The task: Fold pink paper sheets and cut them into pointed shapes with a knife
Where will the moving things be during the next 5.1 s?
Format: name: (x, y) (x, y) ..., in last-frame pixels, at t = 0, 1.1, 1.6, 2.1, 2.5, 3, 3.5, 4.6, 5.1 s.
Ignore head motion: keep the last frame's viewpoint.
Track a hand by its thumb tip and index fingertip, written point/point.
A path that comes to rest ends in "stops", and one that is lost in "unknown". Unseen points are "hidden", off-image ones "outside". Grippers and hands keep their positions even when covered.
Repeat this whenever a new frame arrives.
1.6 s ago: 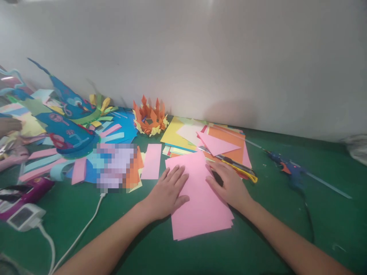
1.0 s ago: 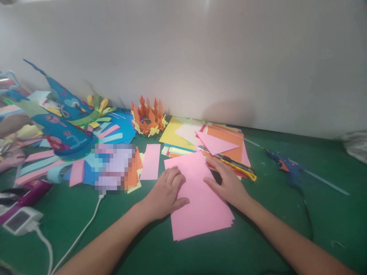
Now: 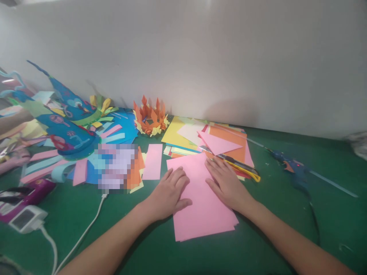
pink paper sheet: (202, 196) (208, 194) (206, 198) (203, 210) (207, 204) stops
left hand: (192, 202)/(191, 184) (179, 167)/(172, 156) (180, 168)/(171, 167) (186, 172)/(181, 166) (189, 172)/(178, 175) (186, 171)/(179, 164) (188, 177)/(181, 172) (190, 181)/(186, 178) (188, 180)/(189, 174)
right hand: (207, 178)/(203, 162) (219, 170)/(218, 153) (218, 180)/(205, 177) (199, 204)/(188, 201) (202, 176)/(192, 168) (198, 187)/(201, 190) (196, 183)/(199, 185) (195, 186)/(197, 183) (196, 178)/(200, 182)

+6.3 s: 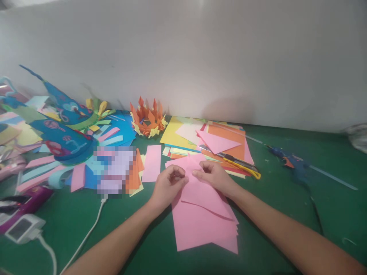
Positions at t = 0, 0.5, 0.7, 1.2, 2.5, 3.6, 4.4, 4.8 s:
pink paper sheet: (208, 202) (208, 201) (208, 201) (207, 201) (210, 210) (207, 203) stops
left hand: (187, 179)/(183, 176) (188, 179)/(182, 177) (188, 179)/(182, 176) (188, 179)/(186, 177) (188, 187)/(193, 186) (185, 212)/(181, 189) stops
right hand: (192, 173)/(205, 176) (192, 171)/(204, 175) (192, 171)/(204, 174) (191, 170)/(207, 174) (194, 169)/(193, 156) (186, 195)/(182, 178) (186, 197)/(181, 179) (187, 198)/(181, 180)

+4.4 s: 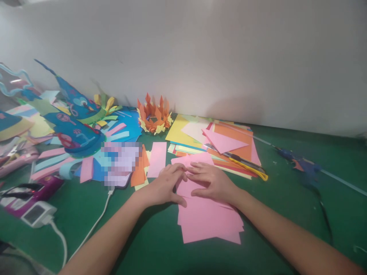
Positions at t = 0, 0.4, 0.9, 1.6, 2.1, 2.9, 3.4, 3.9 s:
pink paper sheet: (211, 201) (211, 201) (211, 201) (211, 200) (211, 201) (210, 199) (207, 195) (207, 196)
left hand: (189, 209)/(186, 184) (190, 209)/(187, 183) (186, 187)/(187, 183) (186, 187)/(186, 184) (187, 188)/(186, 184) (187, 187)/(193, 195) (184, 185)/(191, 181) (187, 188)/(187, 170)
right hand: (191, 195)/(186, 177) (191, 195)/(185, 177) (190, 191)/(187, 176) (191, 181)/(186, 160) (190, 183)/(187, 160) (196, 169)/(195, 163) (189, 161)/(185, 158) (191, 168)/(187, 169)

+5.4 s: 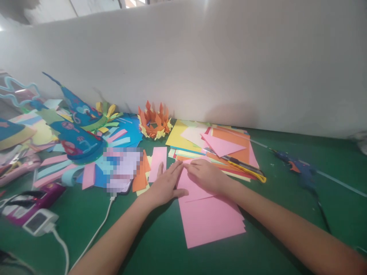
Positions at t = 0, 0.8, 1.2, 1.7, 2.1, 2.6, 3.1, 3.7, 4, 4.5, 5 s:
pink paper sheet: (208, 199) (204, 196) (196, 188) (188, 182) (189, 183) (196, 156) (211, 162) (200, 192) (194, 190) (194, 180) (193, 176)
left hand: (189, 192)/(188, 164) (186, 173)/(189, 174) (176, 167)/(180, 170) (169, 162)/(171, 167) (169, 163)/(171, 166) (167, 158)/(168, 159) (180, 165)/(182, 165) (186, 172)/(189, 161) (187, 175)/(193, 167) (184, 175)/(189, 180) (182, 187)/(189, 174)
right hand: (190, 172)/(186, 172) (209, 186)/(203, 186) (214, 185)/(205, 186) (212, 183)/(198, 178) (213, 185)/(204, 187) (226, 177)/(231, 148) (220, 170)/(233, 156) (219, 192)/(208, 195) (214, 194)/(202, 193) (206, 187)/(205, 191) (202, 179)/(215, 182)

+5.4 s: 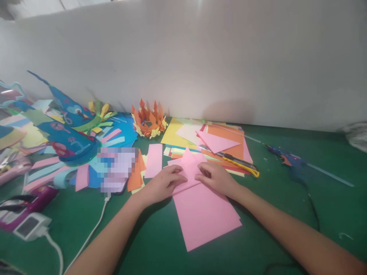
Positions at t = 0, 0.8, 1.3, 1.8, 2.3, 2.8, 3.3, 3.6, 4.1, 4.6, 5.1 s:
left hand: (180, 181)/(190, 183) (181, 181)/(187, 182) (187, 186)/(199, 187) (178, 185)/(192, 179) (184, 178)/(192, 175) (185, 181)/(192, 174) (187, 183)/(193, 176) (186, 183)/(193, 176) (186, 182)/(193, 177) (183, 190)/(193, 178) (186, 183)/(193, 178)
right hand: (196, 176)/(205, 177) (197, 175)/(192, 175) (198, 175)/(193, 175) (206, 181)/(193, 178) (203, 186)/(193, 182) (203, 186)/(193, 185) (202, 187)/(194, 186) (200, 192)/(191, 188) (185, 203)/(176, 197) (173, 209)/(168, 204) (197, 191)/(194, 190)

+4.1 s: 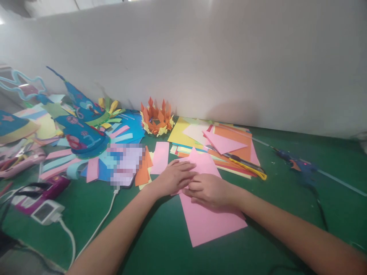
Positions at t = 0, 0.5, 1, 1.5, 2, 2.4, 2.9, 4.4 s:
yellow and black utility knife: (247, 166) (247, 166) (247, 166) (247, 166) (247, 166) (247, 166) (239, 161) (229, 173)
left hand: (192, 180)/(199, 176) (189, 188)/(199, 177) (193, 181)/(199, 177) (193, 180)/(199, 176) (193, 180)/(199, 176) (193, 180)/(200, 178) (199, 194)/(197, 175) (185, 175)/(197, 176)
right hand: (191, 200)/(183, 194) (179, 205)/(174, 200) (203, 190)/(200, 189) (217, 186)/(210, 182) (200, 198)/(193, 192) (230, 175)/(226, 177) (241, 164)/(234, 159) (234, 175)/(218, 175)

